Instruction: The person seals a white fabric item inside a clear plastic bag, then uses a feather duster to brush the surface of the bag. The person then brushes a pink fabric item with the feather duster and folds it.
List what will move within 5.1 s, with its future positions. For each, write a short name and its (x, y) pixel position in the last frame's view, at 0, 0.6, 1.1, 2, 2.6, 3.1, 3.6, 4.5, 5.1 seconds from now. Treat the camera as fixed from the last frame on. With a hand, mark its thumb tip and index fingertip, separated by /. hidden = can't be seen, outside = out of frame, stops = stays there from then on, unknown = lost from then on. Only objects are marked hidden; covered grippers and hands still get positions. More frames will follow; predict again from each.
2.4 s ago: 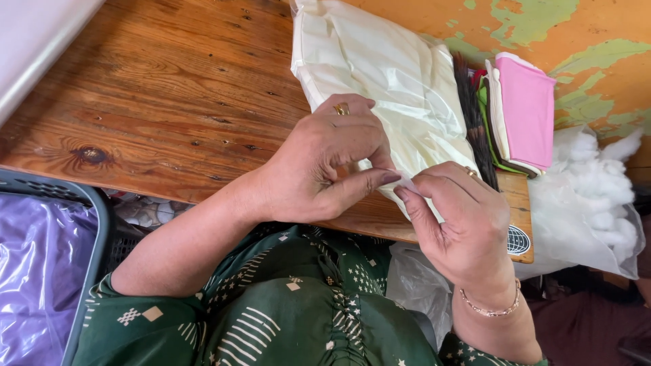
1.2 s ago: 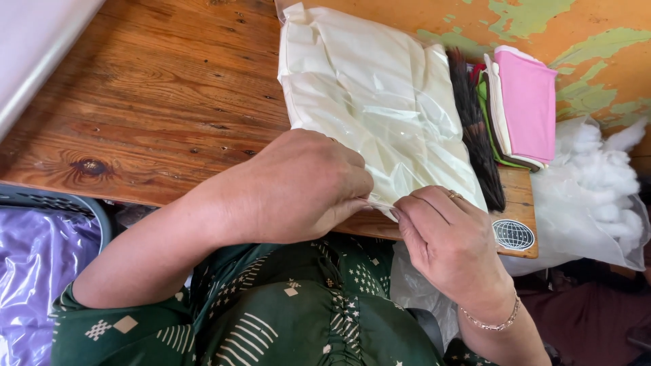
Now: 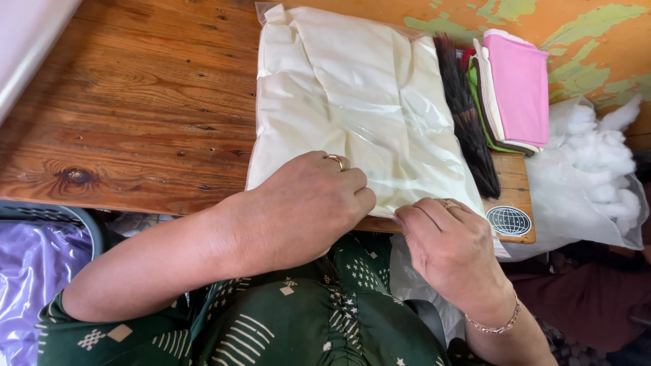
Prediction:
white cushion in clear zip bag: (358, 112) (348, 108) (339, 108) (335, 111) (360, 118) (365, 119) (362, 142) (349, 114) (317, 128)
left hand: (341, 209)/(344, 215) (339, 201)/(336, 210) (328, 194)/(324, 177) (384, 211)/(363, 209) (292, 213)/(258, 211) (266, 190)/(246, 204) (317, 257)/(296, 244) (292, 112)/(259, 116) (323, 97)/(310, 55)
right hand: (405, 209)/(401, 216) (405, 215)/(406, 218) (461, 218)/(468, 228) (477, 204)/(488, 222) (492, 234)/(489, 239) (508, 220)/(504, 221) (516, 214)/(509, 209) (500, 67)/(489, 53) (334, 154)/(338, 110)

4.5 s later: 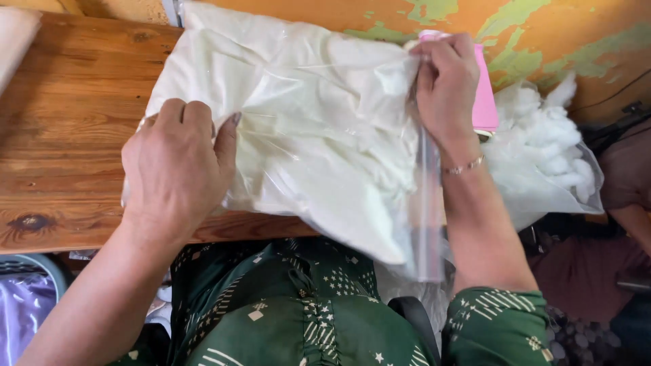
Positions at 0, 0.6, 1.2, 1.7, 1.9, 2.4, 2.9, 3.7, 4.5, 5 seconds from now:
white cushion in clear zip bag: (293, 127) (269, 144) (262, 139) (242, 135) (242, 130) (239, 128) (237, 129) (283, 112) (302, 126) (265, 123)
dark feather duster: (411, 114) (411, 114) (411, 114) (403, 113) (417, 61) (382, 83) (372, 97) outside (399, 85) (310, 52)
left hand: (237, 133)/(204, 140) (270, 115)/(254, 79) (264, 129)/(245, 93) (262, 132)/(238, 86) (265, 155)/(240, 99) (261, 155)/(232, 106) (254, 156)/(229, 112) (207, 116)/(177, 104) (311, 182)/(296, 135) (335, 218)/(324, 164)
right hand: (426, 66)/(413, 55) (289, 167)/(288, 126) (351, 167)/(356, 133) (430, 157)/(430, 144) (420, 144)/(426, 119) (408, 117)/(407, 114) (409, 151)/(409, 143) (391, 41)/(401, 38) (414, 116)/(416, 110) (365, 97)/(362, 77)

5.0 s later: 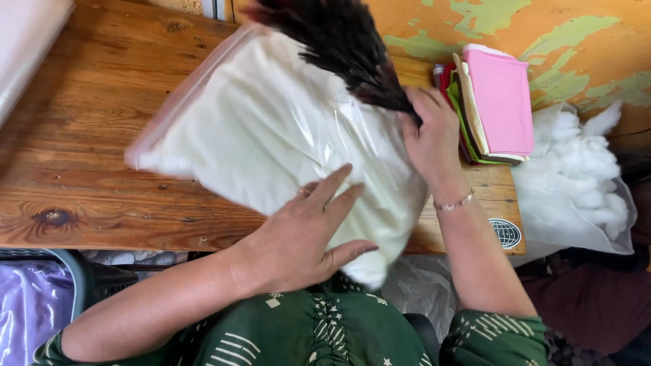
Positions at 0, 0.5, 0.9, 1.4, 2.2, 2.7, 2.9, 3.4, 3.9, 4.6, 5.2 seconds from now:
white cushion in clear zip bag: (300, 137) (306, 162) (312, 165) (312, 157) (388, 27) (304, 116) (299, 119) (303, 115) (296, 116) (294, 113) (283, 108)
dark feather duster: (351, 61) (409, 127) (349, 156) (463, 158) (457, 168) (453, 158) (467, 146) (290, 163) (430, 89) (396, 126) (255, 156)
left hand: (368, 250)/(359, 188) (313, 162)/(290, 116) (303, 170)/(294, 132) (292, 145)/(271, 107) (234, 41)/(231, 16) (220, 103)/(219, 95) (302, 144)/(289, 110) (309, 164)/(286, 145) (313, 164)/(296, 120) (316, 181)/(299, 106) (321, 220)/(300, 137)
right hand: (405, 115)/(404, 94) (441, 196)/(435, 171) (418, 227)/(408, 203) (482, 193)/(493, 182) (502, 92)/(525, 89) (466, 193)/(479, 184) (485, 180)/(486, 168) (340, 186)/(323, 164) (434, 145)/(438, 123) (423, 193)/(418, 161) (297, 140)/(289, 129)

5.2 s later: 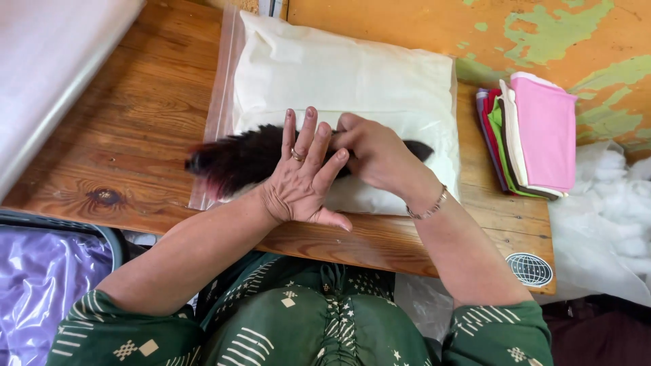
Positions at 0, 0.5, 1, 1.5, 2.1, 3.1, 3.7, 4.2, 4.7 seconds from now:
white cushion in clear zip bag: (336, 117) (331, 119) (327, 129) (299, 167) (326, 205) (334, 201) (314, 214) (64, 264) outside
dark feather duster: (295, 158) (327, 108) (425, 133) (331, 208) (401, 248) (475, 162) (406, 181) stops
left hand: (354, 229)/(348, 147) (366, 214)/(361, 133) (322, 190)/(326, 150) (301, 201)/(306, 147) (319, 234)/(340, 186) (346, 181)/(342, 129) (287, 173)/(252, 143) outside unknown
right hand: (337, 148)/(330, 135) (368, 117)/(361, 102) (432, 162)/(436, 161) (393, 225)/(375, 194) (438, 268)/(435, 258) (479, 194)/(508, 179) (407, 245)/(410, 207) (250, 187)/(265, 156) outside

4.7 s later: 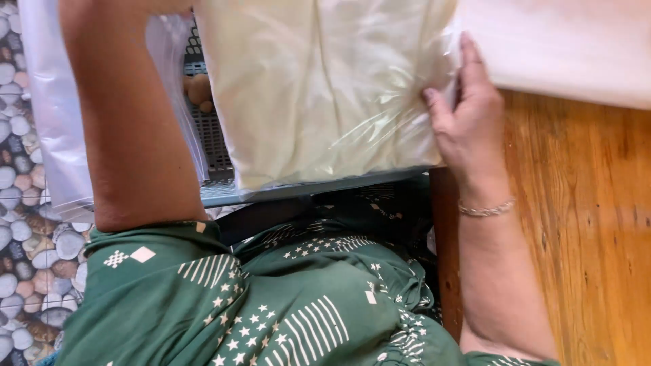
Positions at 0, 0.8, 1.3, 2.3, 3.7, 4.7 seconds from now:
white cushion in clear zip bag: (331, 81) (307, 71) (300, 59) (411, 173) stops
right hand: (425, 95)/(462, 43) (358, 141)/(385, 102) (368, 134)/(397, 98) (424, 220)/(435, 189) outside outside

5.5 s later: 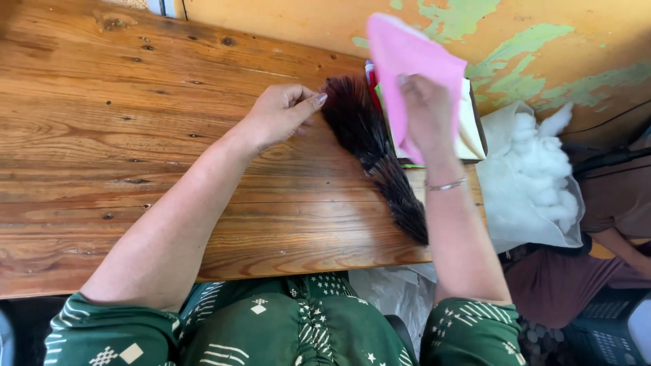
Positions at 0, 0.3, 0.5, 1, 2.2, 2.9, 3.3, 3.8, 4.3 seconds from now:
dark feather duster: (376, 158) (376, 158) (376, 158) (376, 158) (376, 158) (384, 152) (253, 152) (222, 196) (223, 184)
pink fabric cover: (415, 81) (324, 133) (308, 135) (294, 132) (274, 165) (226, 151) (223, 152) (241, 149) (241, 141)
left hand: (324, 96)/(321, 103) (295, 104)/(267, 64) (272, 100)/(265, 53) (363, 179)/(341, 159) (155, 123)/(160, 125) (257, 170)/(232, 129) (217, 157)/(185, 119) (204, 141)/(174, 110) (212, 155)/(179, 119)
right hand: (404, 81)/(395, 85) (283, 165)/(281, 161) (341, 153)/(346, 143) (381, 174)/(368, 158) (406, 198)/(411, 184) (419, 216)/(425, 199) (332, 209)/(321, 185) (323, 233)/(308, 209) (325, 226)/(309, 202)

